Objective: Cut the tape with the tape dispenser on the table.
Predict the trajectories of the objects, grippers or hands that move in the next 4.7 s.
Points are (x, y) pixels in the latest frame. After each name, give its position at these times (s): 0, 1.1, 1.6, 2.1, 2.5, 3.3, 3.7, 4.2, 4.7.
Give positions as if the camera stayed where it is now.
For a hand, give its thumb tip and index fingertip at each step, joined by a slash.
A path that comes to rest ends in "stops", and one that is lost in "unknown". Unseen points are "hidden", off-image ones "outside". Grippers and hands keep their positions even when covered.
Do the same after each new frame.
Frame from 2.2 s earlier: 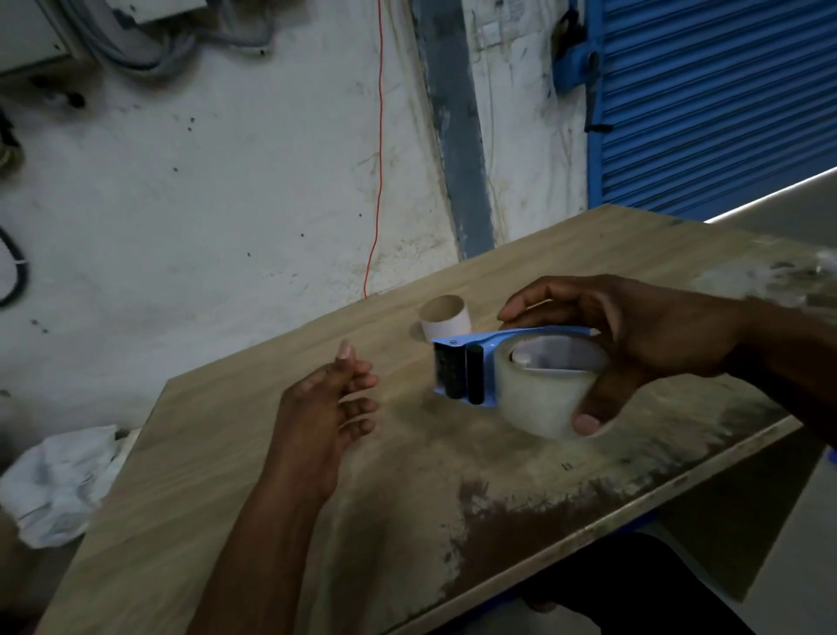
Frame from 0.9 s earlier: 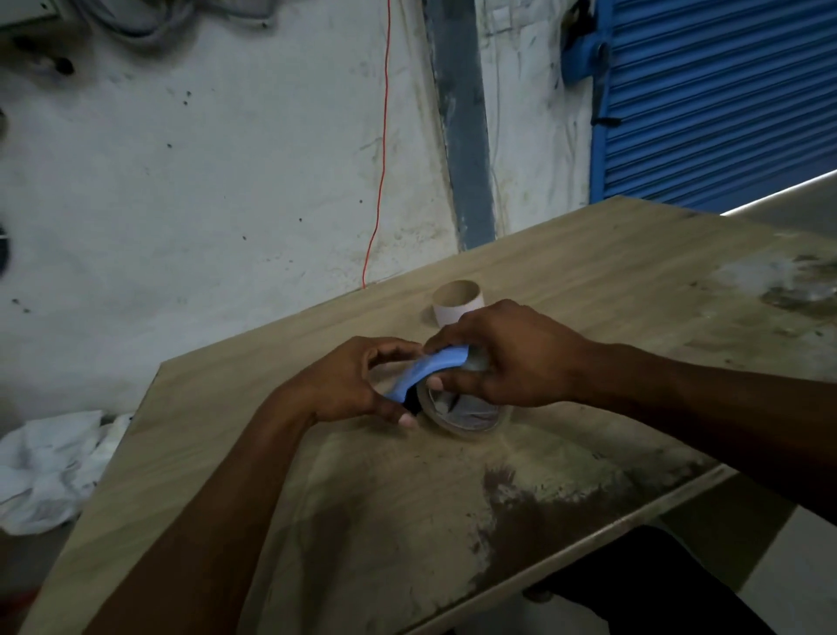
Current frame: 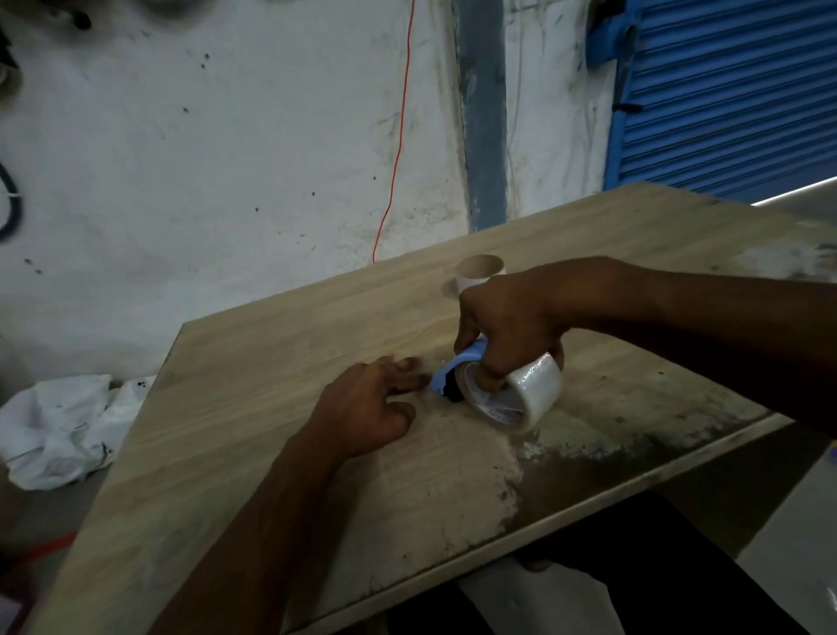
blue tape dispenser with clear tape roll: (500, 382) (526, 411) (534, 429) (561, 460) (511, 374) (569, 365) (593, 372) (614, 369) (637, 366)
left hand: (407, 410)/(433, 370) (442, 427)/(473, 381) (453, 432)/(474, 381) (447, 412)/(464, 371) (421, 338)/(447, 362) (462, 353)/(462, 345) (455, 357)/(453, 353) (501, 377)/(509, 368) (442, 320)/(433, 336)
right hand: (482, 388)/(473, 361) (498, 404)/(498, 360) (489, 416)/(501, 377) (511, 451)/(522, 395) (524, 383)/(498, 309) (584, 318)/(553, 329) (611, 333)/(586, 344) unknown

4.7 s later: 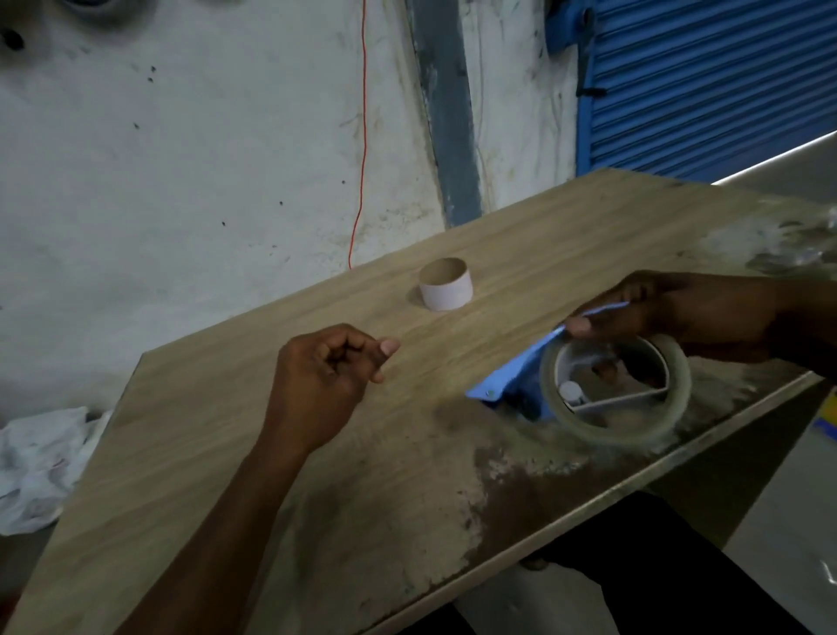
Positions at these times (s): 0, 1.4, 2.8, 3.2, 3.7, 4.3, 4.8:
blue tape dispenser with clear tape roll: (591, 380) (556, 412) (710, 549) (768, 618) outside outside outside
left hand: (392, 340)/(385, 358) (493, 449)/(479, 365) (496, 419)/(477, 365) (577, 423)/(490, 385) (620, 467)/(504, 378) (567, 425)/(497, 345) (652, 453)/(554, 366)
right hand: (573, 331)/(571, 353) (504, 404)/(510, 356) (662, 539)/(623, 435) (737, 634)/(679, 502) outside/(696, 541) outside/(727, 556) outside

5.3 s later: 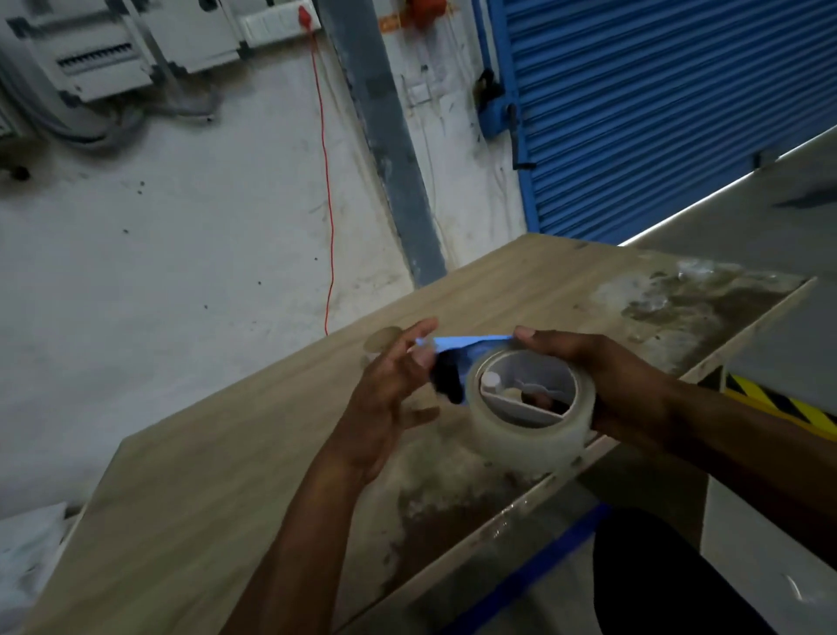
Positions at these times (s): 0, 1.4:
blue tape dispenser with clear tape roll: (517, 395) (315, 388)
left hand: (441, 358)/(440, 323) (303, 417)/(284, 384)
right hand: (519, 334)/(494, 369) (342, 403)/(317, 351)

